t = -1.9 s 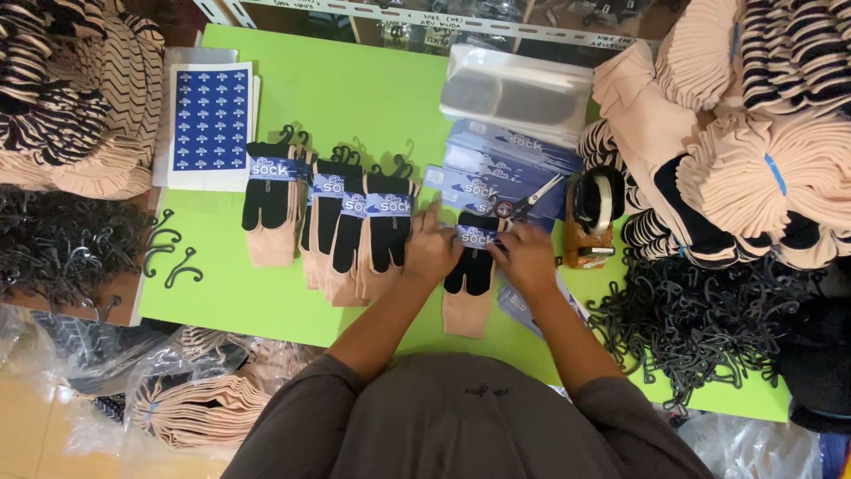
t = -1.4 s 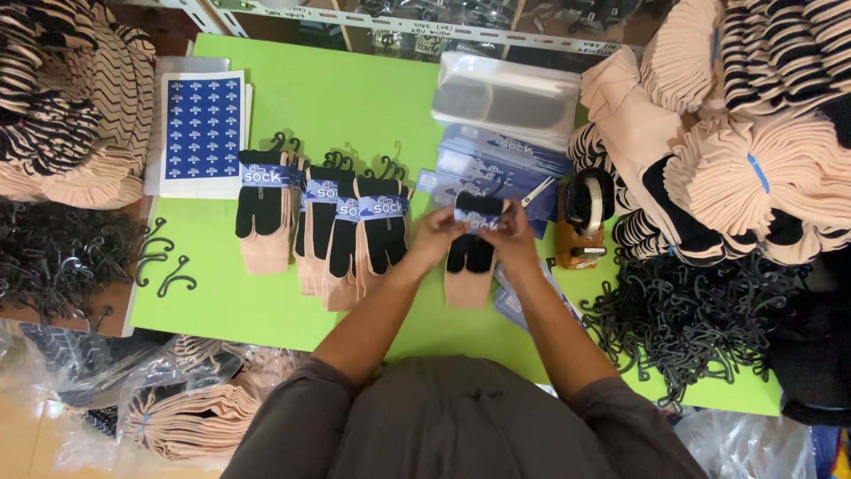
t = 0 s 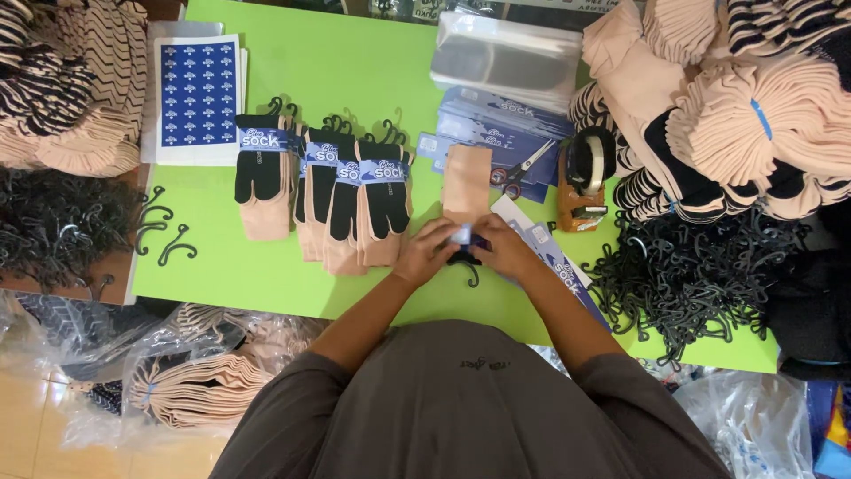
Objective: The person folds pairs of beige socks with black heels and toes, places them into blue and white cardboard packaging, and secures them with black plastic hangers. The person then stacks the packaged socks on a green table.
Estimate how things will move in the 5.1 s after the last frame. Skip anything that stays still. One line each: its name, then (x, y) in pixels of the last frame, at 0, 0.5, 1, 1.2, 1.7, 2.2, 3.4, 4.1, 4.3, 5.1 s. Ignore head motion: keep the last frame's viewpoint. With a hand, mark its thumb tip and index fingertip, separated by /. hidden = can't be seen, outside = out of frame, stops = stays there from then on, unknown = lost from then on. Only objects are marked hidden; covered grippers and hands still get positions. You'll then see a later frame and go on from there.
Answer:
folded beige and black sock pair: (465, 206) (472, 202) (473, 198) (471, 199) (466, 198) (438, 209) (381, 189) (410, 182) (423, 184) (374, 162)
blue and white cardboard sleeve: (463, 236) (475, 234) (477, 234) (476, 234) (468, 236) hidden (382, 159) (413, 159) (425, 153) (378, 126)
stack of packaged socks: (263, 176) (263, 176) (263, 176) (263, 176) (263, 176) (263, 176) (300, 189) (348, 196) (346, 197) (295, 168)
stack of packaged socks: (355, 202) (355, 202) (355, 202) (355, 202) (355, 202) (355, 202) (383, 215) (413, 201) (421, 200) (372, 176)
left hand: (458, 247)/(459, 228) (467, 246)/(471, 230) (470, 245)/(474, 226) (470, 246)/(472, 224) (472, 244)/(474, 225) (380, 165)/(434, 181) (301, 187)/(298, 183) (355, 192)/(331, 175) (342, 193)/(327, 173) (306, 164)/(294, 142)
right hand: (470, 246)/(470, 235) (582, 204)/(598, 196) (575, 226)/(588, 224) (553, 233)/(554, 218) (485, 238)/(484, 223) (467, 230)/(453, 194) (380, 188)/(419, 186) (400, 191)/(414, 184) (417, 188)/(431, 179) (366, 163)/(380, 146)

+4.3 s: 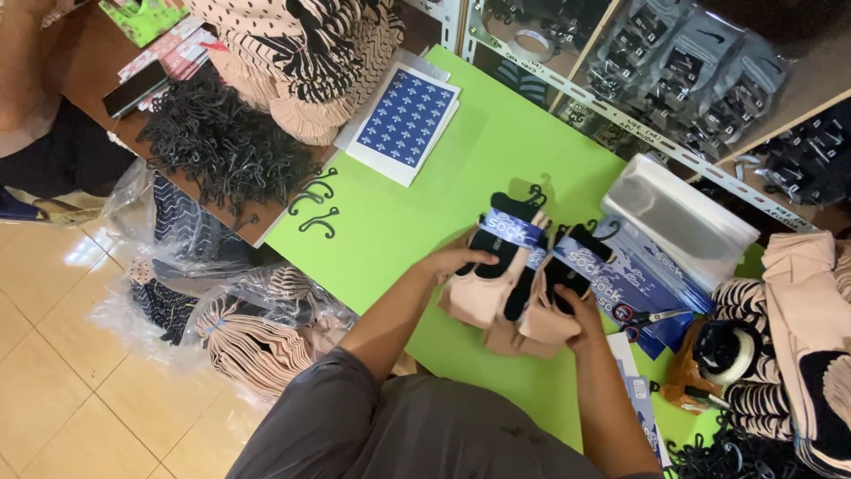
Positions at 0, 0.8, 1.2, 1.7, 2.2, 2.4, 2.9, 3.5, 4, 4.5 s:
folded beige and black sock pair: (565, 285) (534, 245) (510, 165) stops
blue and white cardboard sleeve: (580, 259) (551, 216) (529, 139) stops
stack of packaged socks: (495, 261) (481, 223) (471, 135) (462, 133) stops
stack of packaged socks: (551, 295) (522, 254) (497, 170) (506, 166) stops
bundle of beige and black socks: hidden hidden hidden outside outside outside (570, 297) (598, 298) (592, 301) (601, 295)
scissors: (641, 319) (641, 319) (641, 319) (641, 319) (650, 312) (653, 310) (662, 303) (624, 323) (592, 341) (605, 283)
thin blue tie string: hidden hidden hidden hidden hidden (778, 269) (595, 232) (628, 236) (617, 239) (637, 244)
left hand: (498, 257)/(480, 229) (499, 225)/(482, 197) (475, 154)/(460, 112) (483, 230)/(481, 202) (788, 316)/(821, 331) (743, 332)/(763, 227) (577, 291)/(540, 246) (592, 300)/(576, 270) (592, 235)/(604, 226) (613, 245)/(625, 239)
right hand: (553, 283)/(566, 281) (524, 240)/(538, 232) (501, 183)/(527, 169) outside outside (791, 435)/(815, 407) (635, 293)/(647, 313) (623, 324)/(623, 323) (583, 354)/(594, 333) (597, 306)/(612, 283)

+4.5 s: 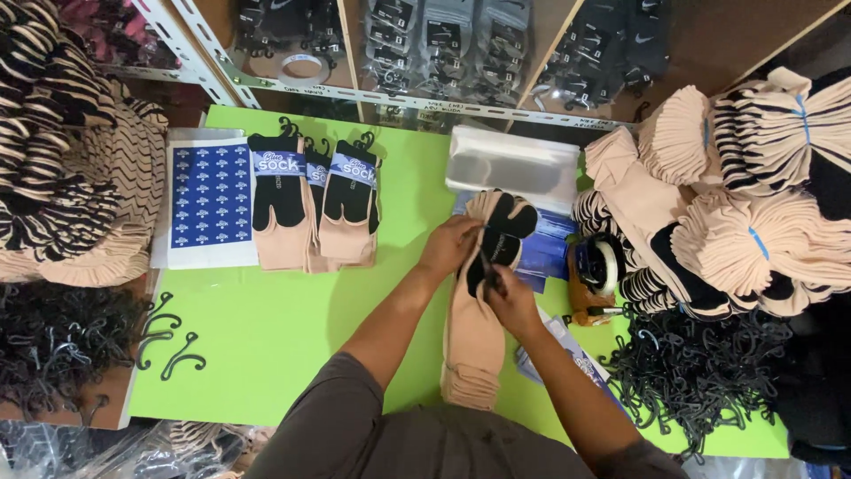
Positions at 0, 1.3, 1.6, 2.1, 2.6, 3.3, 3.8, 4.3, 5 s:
bundle of beige and black socks: (483, 295) (483, 299) (483, 299) (489, 293) (495, 296) (496, 330) stops
scissors: (488, 269) (489, 262) (498, 285) (489, 307) (491, 422) (466, 412) (484, 402) (542, 357) (536, 359)
thin blue tie string: (489, 230) (448, 224) (418, 287) (367, 396) (367, 396) hidden hidden hidden hidden
left hand: (475, 234)/(482, 223) (437, 219)/(435, 213) (437, 339)/(441, 333) (453, 366)/(455, 358) (465, 362)/(454, 354) (447, 368)/(451, 371) (397, 364)/(400, 369) (406, 348)/(405, 350) (415, 338)/(423, 333)
right hand: (491, 293)/(493, 266) (483, 260)/(478, 268) (493, 314)/(499, 289) (479, 328)/(488, 306) (487, 414)/(487, 434) (456, 421)/(463, 432) (489, 424)/(478, 391) (547, 327)/(565, 300) (546, 319)/(555, 291)

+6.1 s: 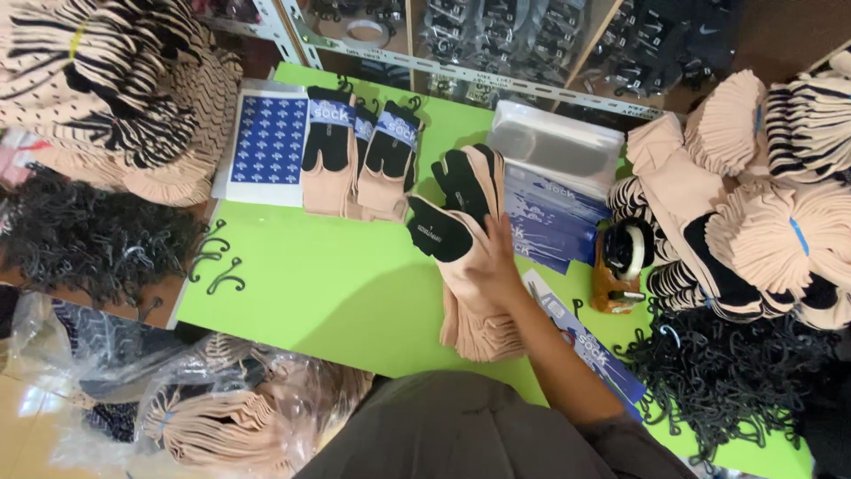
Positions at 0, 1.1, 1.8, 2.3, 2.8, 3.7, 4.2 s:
folded beige and black sock pair: hidden (501, 239) (501, 233) (499, 232) (498, 238) (485, 243) (484, 252)
left hand: (280, 469)/(279, 463) (501, 239)/(464, 204) (494, 311)/(502, 270) (494, 310)/(499, 269) (495, 263)/(476, 211) (490, 214)/(493, 207) (494, 217)/(480, 217)
right hand: (466, 266)/(509, 211) (539, 256)/(571, 247) (530, 186)/(539, 168) (502, 192)/(502, 181) (516, 192)/(522, 179) (479, 284)/(481, 270) (502, 292)/(504, 277)

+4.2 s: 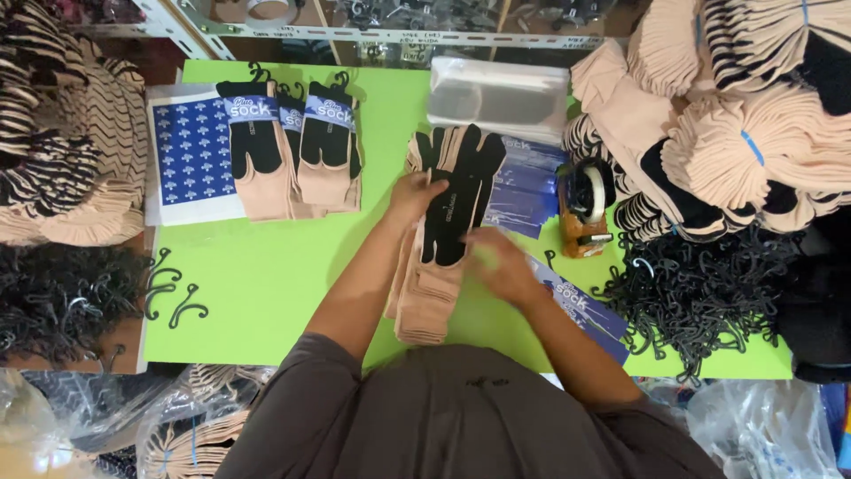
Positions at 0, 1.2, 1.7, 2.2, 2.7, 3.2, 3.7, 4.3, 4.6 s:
bundle of beige and black socks: (439, 237) (440, 235) (440, 235) (441, 234) (442, 238) (443, 236) (435, 244) (467, 241) (470, 243)
scissors: (513, 277) (513, 277) (513, 277) (513, 277) (509, 281) (510, 277) (537, 281) (516, 278) (534, 252)
folded beige and black sock pair: (448, 222) (453, 220) (458, 220) (456, 218) (455, 223) (453, 222) (435, 236) (456, 234) (456, 237)
black plastic hanger: hidden (491, 166) (465, 160) (481, 156) (471, 165) (471, 165) (457, 173) (485, 176) (479, 178)
left hand: (451, 184)/(437, 187) (462, 184)/(458, 174) (466, 189)/(454, 179) (457, 205)/(452, 184) (438, 228)/(434, 233) (453, 250)/(417, 211) (432, 170)/(438, 181) (468, 277)/(430, 227) (467, 271)/(434, 244)
right hand: (471, 262)/(471, 246) (478, 174)/(477, 173) (454, 166)/(448, 157) (471, 189)/(479, 136) (506, 267)/(518, 264) (510, 258)/(519, 250) (444, 202)/(488, 175) (519, 299)/(536, 265) (536, 260)/(540, 239)

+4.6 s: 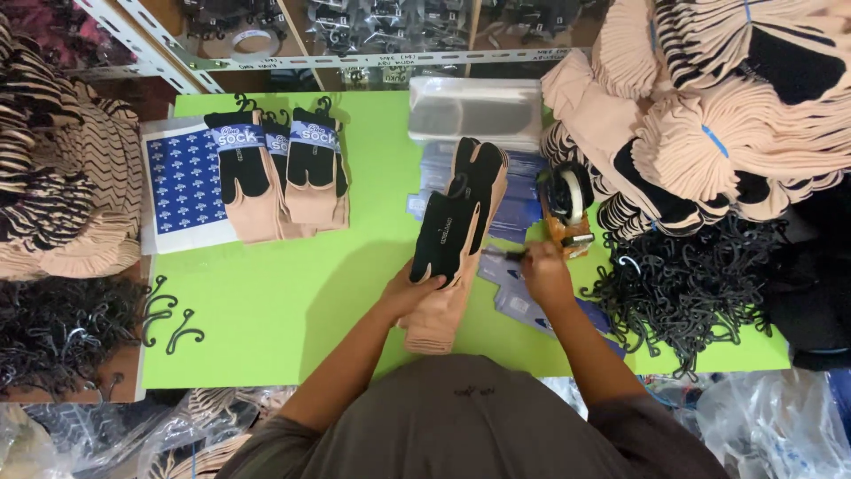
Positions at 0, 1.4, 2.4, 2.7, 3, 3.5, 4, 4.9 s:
scissors: (519, 255) hidden hidden hidden (516, 220) stops
folded beige and black sock pair: (440, 245) (446, 257) (449, 253) (455, 196) (454, 221) stops
black plastic hanger: (459, 186) (466, 187) hidden hidden (459, 295) stops
blue and white cardboard sleeve: (548, 303) (455, 219) (459, 217) (460, 201) (468, 258) (459, 256) stops
left hand: (452, 278)/(420, 254) (424, 213)/(403, 190) (445, 217)/(437, 202) (436, 220)/(448, 206) (433, 270)/(451, 261) (444, 271)/(452, 260) (445, 264)/(449, 251) (455, 264)/(457, 247)
right hand: (522, 263)/(525, 242) (492, 224)/(488, 211) (470, 224)/(472, 191) (485, 230)/(471, 214) (493, 267)/(482, 256) (486, 251)/(472, 246) (466, 251)/(463, 245) (573, 236)/(576, 230)

